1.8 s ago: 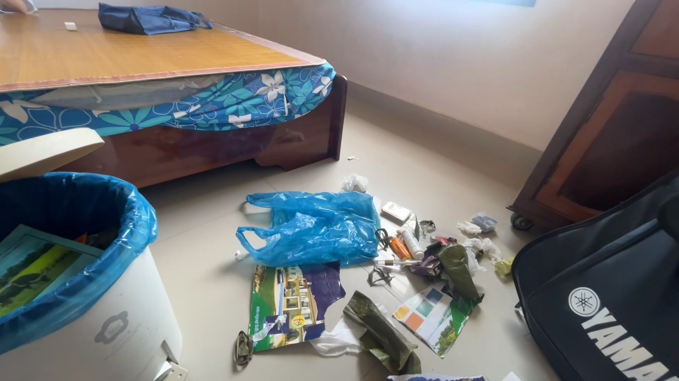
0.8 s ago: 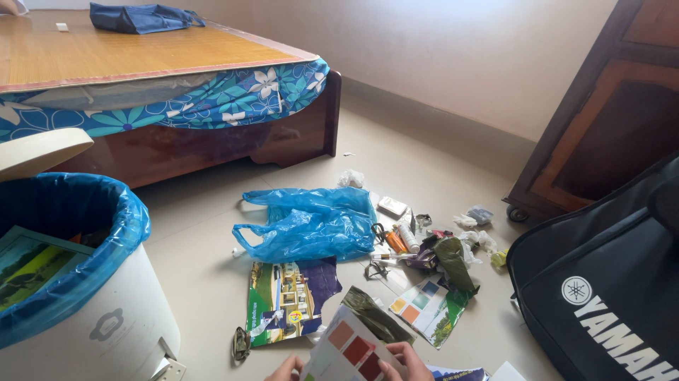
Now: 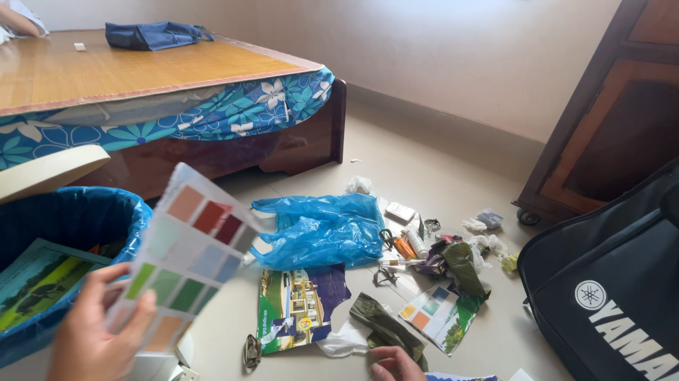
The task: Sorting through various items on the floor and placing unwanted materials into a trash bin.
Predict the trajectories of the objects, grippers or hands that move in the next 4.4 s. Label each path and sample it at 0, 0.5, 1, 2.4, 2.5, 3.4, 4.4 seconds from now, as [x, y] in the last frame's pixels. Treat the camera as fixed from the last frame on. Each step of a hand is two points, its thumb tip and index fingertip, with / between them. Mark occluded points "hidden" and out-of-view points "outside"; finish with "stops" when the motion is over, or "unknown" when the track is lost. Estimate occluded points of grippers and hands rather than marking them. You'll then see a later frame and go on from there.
paint colour swatch page: [182, 265] [125, 250] [74, 237] [120, 269] stops
right hand: [376, 364]/[376, 353] [389, 307]/[383, 300] [386, 315]/[380, 309] outside/[358, 374] outside outside outside

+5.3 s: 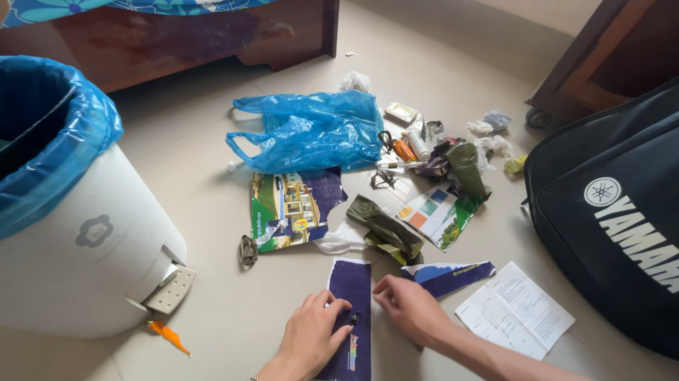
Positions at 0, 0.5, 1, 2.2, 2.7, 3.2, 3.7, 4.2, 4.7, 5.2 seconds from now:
large torn purple brochure cover: [349, 317] [333, 325] [333, 325] [333, 325] [333, 325] [333, 325] [343, 314] [349, 315] [368, 326] [374, 325]
tiny dark scrap: [354, 316] [356, 312] [346, 250] [71, 114] hidden hidden hidden hidden hidden hidden
left hand: [348, 329]/[348, 308] [352, 317]/[348, 314] [333, 259]/[349, 258] [77, 122]/[66, 123] outside [273, 256]/[275, 244] [330, 318]/[318, 303] [333, 308]/[324, 295] [352, 311]/[338, 302] [364, 318]/[354, 308]
right hand: [377, 298]/[380, 293] [369, 302]/[365, 298] [362, 236]/[351, 241] [338, 214]/[326, 222] [349, 211]/[338, 219] [365, 287]/[366, 278] [371, 312]/[374, 300] [373, 299]/[374, 290] [371, 301]/[374, 285] [395, 293]/[401, 287]

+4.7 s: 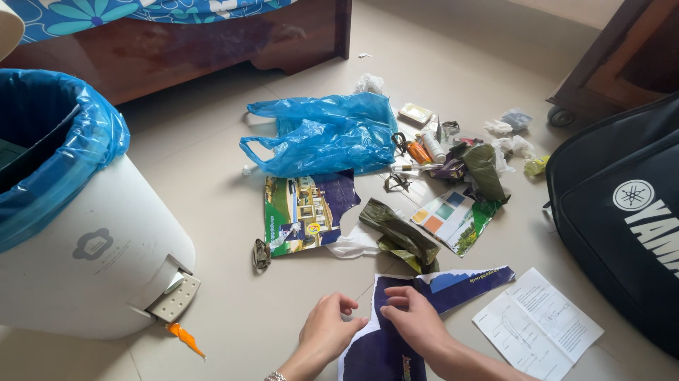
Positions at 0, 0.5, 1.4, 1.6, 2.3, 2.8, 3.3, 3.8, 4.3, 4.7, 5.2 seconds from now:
large torn purple brochure cover: [382, 337] [388, 334] [333, 284] [312, 251] [88, 219] outside outside stops
small crumpled leaf wad: [261, 255] [261, 255] [261, 255] [261, 255] [261, 255] [261, 255] [261, 255] [261, 255] [275, 243] [305, 236] [158, 135]
left hand: [366, 321]/[352, 309] [378, 328]/[368, 316] [325, 258]/[324, 257] [292, 224]/[296, 218] [14, 156]/[46, 143] outside outside [252, 253]/[246, 237] [278, 254]/[272, 229] [306, 248]/[302, 234] [144, 158]/[131, 125]
right hand: [385, 310]/[389, 293] [411, 303]/[417, 295] [372, 294]/[368, 285] [372, 281]/[371, 273] [331, 278]/[328, 270] [323, 272]/[320, 269] [352, 225]/[347, 223] [391, 229]/[389, 226] [420, 255]/[421, 247] [404, 253]/[403, 245] [365, 247]/[363, 239]

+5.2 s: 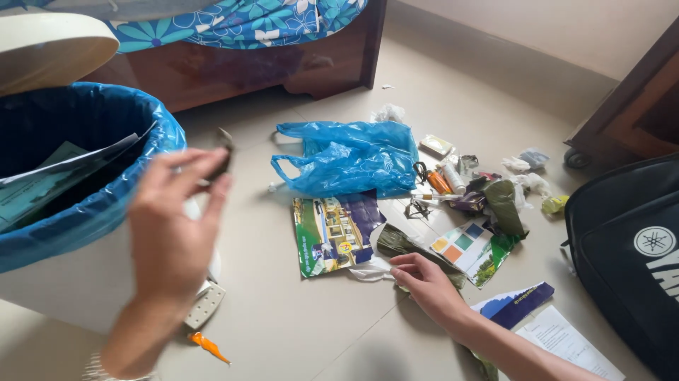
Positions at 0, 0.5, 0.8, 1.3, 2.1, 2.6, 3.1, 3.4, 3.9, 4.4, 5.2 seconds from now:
small crumpled leaf wad: [221, 157] [55, 151] [91, 153] [84, 158] [84, 158] [84, 158] [84, 158] [84, 158] [84, 158] hidden hidden
long crumpled banana leaf: [477, 358] [477, 358] [477, 358] [477, 358] [447, 287] [428, 261] [381, 244] [350, 234] [222, 139] [25, 152] [100, 147]
left hand: [227, 179]/[221, 151] [26, 163]/[10, 132] [35, 167]/[32, 149] [192, 187]/[186, 168] [409, 289]/[404, 258] [440, 279]/[422, 251] [390, 235]/[372, 222] [349, 219]/[336, 211] [207, 122]/[182, 120] outside [151, 147]/[156, 118]
right hand: [394, 272]/[390, 265] [348, 273]/[345, 266] [347, 276]/[344, 269] [359, 270]/[356, 264] [461, 312]/[470, 273] [453, 279]/[451, 255] [400, 282]/[408, 239] [367, 265]/[370, 231] [298, 229]/[300, 196] [296, 238]/[290, 218] [324, 243]/[316, 231]

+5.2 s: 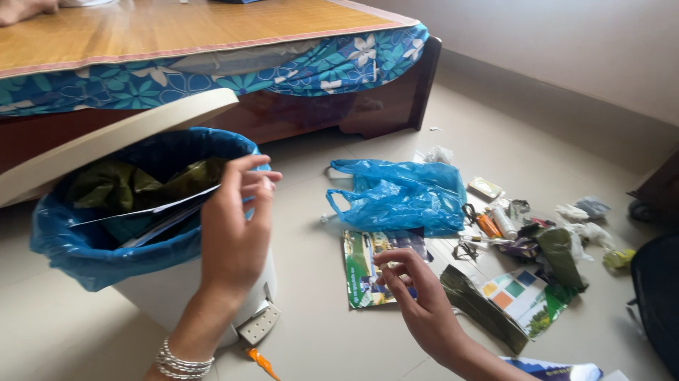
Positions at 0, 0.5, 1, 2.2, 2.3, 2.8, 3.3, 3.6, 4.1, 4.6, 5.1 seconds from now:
folded dark banana leaf: [484, 307] [473, 288] [483, 300] [472, 289] [462, 282] [298, 187] [225, 179] [223, 198] [232, 194] [243, 188] [243, 188]
left hand: [265, 182]/[269, 160] [407, 262]/[408, 252] [471, 321]/[473, 311] [455, 275]/[457, 268] [446, 267]/[446, 260] [269, 187]/[277, 174] [198, 177]/[202, 158] [200, 201]/[209, 192] [283, 179]/[267, 179] [425, 261]/[420, 252] [489, 338]/[489, 321]
right hand: [385, 274]/[378, 262] [475, 296]/[474, 284] [517, 345]/[512, 332] [506, 293]/[501, 275] [494, 283]/[489, 261] [438, 279]/[435, 262] [395, 280]/[390, 268] [402, 285]/[397, 279] [432, 283]/[427, 277] [486, 306]/[481, 295] [554, 333]/[550, 318]

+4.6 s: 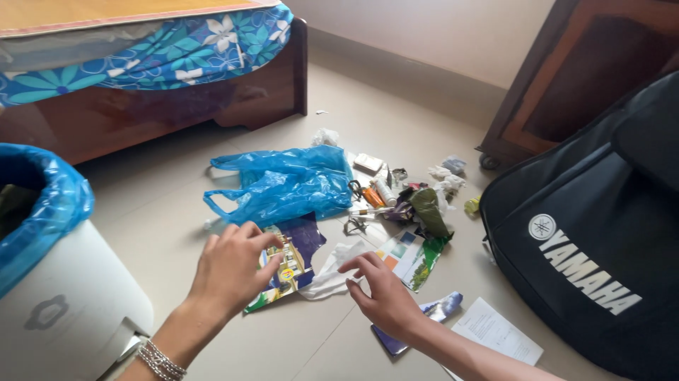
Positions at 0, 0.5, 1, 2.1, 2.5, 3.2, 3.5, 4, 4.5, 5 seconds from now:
torn purple and blue paper strip: [422, 319] [422, 319] [426, 312] [439, 301] [410, 279] [302, 239] [152, 194] [40, 165] outside outside
left hand: [281, 256]/[278, 246] [360, 311]/[361, 295] [398, 351]/[392, 324] [406, 342]/[405, 307] [372, 309]/[370, 276] [266, 283]/[262, 252] [122, 249]/[104, 221] [5, 231]/outside outside [9, 225]/outside
right hand: [348, 284]/[343, 274] [416, 289]/[413, 276] [454, 302]/[452, 290] [474, 281]/[471, 275] [449, 267]/[444, 260] [385, 241]/[381, 229] [353, 239]/[349, 230] [319, 244]/[314, 237] [321, 247]/[316, 242] [328, 247]/[322, 243]

